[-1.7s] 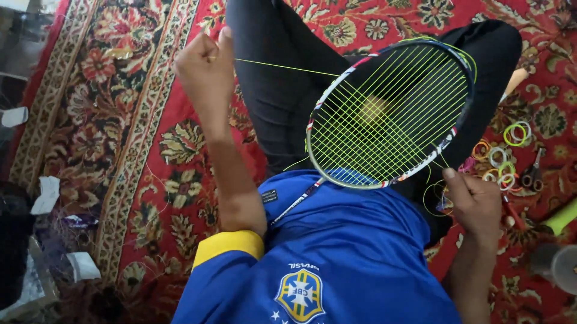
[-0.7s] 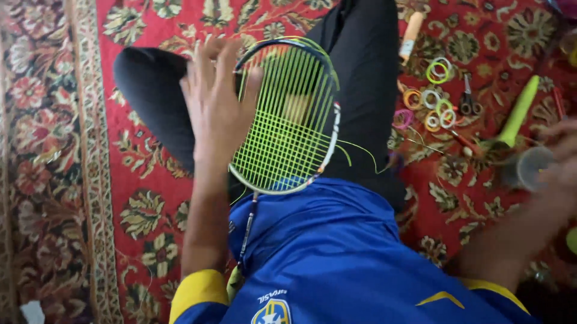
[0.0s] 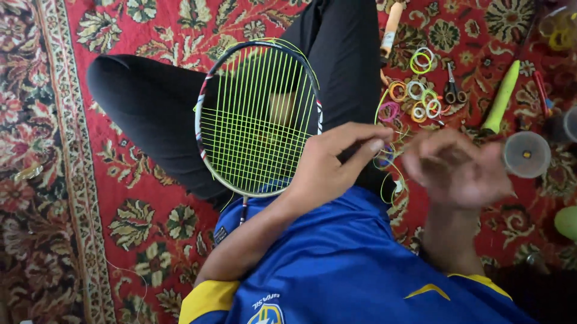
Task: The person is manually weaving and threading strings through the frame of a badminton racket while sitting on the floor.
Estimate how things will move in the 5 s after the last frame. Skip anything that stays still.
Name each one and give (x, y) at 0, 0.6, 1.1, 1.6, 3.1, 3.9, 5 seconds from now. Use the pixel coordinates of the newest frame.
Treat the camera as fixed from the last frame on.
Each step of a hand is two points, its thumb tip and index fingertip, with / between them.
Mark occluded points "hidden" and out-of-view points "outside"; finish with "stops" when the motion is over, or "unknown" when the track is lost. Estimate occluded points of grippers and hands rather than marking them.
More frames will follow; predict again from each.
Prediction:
badminton racket with neon yellow strings: (259, 121) (259, 121) (269, 120) (269, 121) (322, 138) (314, 153) (332, 179)
loose neon yellow racket string: (388, 153) (365, 153) (338, 141) (336, 142) (358, 154) (362, 168) (390, 126)
left hand: (379, 146)/(392, 134) (315, 136)/(330, 129) (238, 93)/(215, 85) (239, 95)/(217, 85) (303, 142)/(270, 98) (299, 163)/(262, 109) (318, 185)/(285, 132)
right hand: (500, 146)/(431, 147) (365, 116)/(359, 114) (337, 138)/(335, 142) (337, 140)/(336, 144) (355, 152)/(363, 130) (355, 160)/(355, 125) (374, 142)/(380, 87)

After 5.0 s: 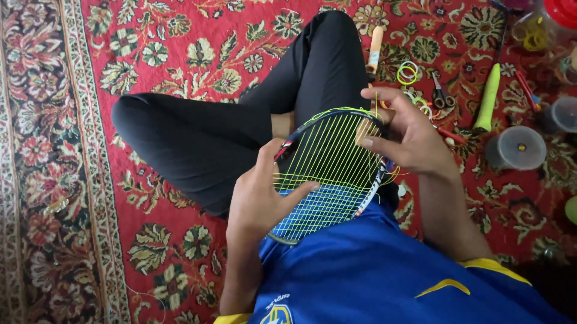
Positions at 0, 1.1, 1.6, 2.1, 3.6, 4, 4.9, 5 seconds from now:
badminton racket with neon yellow strings: (328, 176) (324, 176) (321, 173) (316, 177) (304, 173) (297, 174) (258, 191) (247, 163)
loose neon yellow racket string: (375, 126) (359, 150) (363, 151) (360, 154) (290, 176) (270, 177) (267, 187) (287, 176)
left hand: (317, 183)/(284, 140) (313, 183)/(284, 142) (314, 180)/(283, 139) (305, 137)/(308, 129) (234, 160)/(255, 156) (256, 176)/(266, 163) (212, 118)/(230, 105) (188, 118)/(198, 120)
right hand: (363, 141)/(363, 94) (336, 133)/(337, 86) (326, 128)/(320, 86) (317, 134)/(300, 94) (308, 230)/(294, 231) (271, 172)/(271, 175) (328, 223)/(318, 218) (400, 191)/(387, 195)

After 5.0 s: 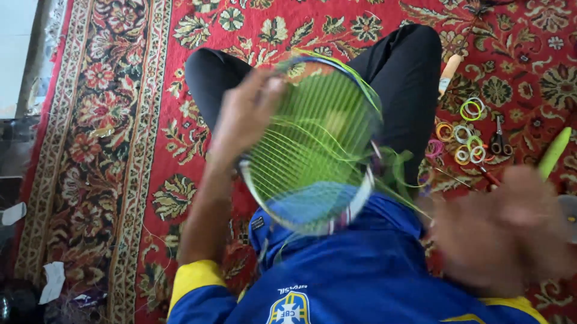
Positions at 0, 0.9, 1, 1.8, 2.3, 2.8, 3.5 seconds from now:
badminton racket with neon yellow strings: (311, 146) (350, 151) (353, 153) (356, 155) (362, 160) (372, 168) (374, 176)
loose neon yellow racket string: (370, 167) (422, 177) (414, 185) (415, 187) (411, 179) (405, 184) (405, 177)
left hand: (274, 85)/(280, 91) (318, 100)/(304, 122) (322, 101)/(314, 118) (327, 102)/(322, 118) (344, 111)/(338, 120) (357, 123)/(352, 133) (379, 175)/(352, 143)
right hand: (492, 213)/(479, 212) (447, 166)/(444, 166) (426, 183)/(426, 183) (413, 195)/(414, 178) (400, 184)/(413, 157) (405, 186)/(417, 150) (410, 171)/(421, 132)

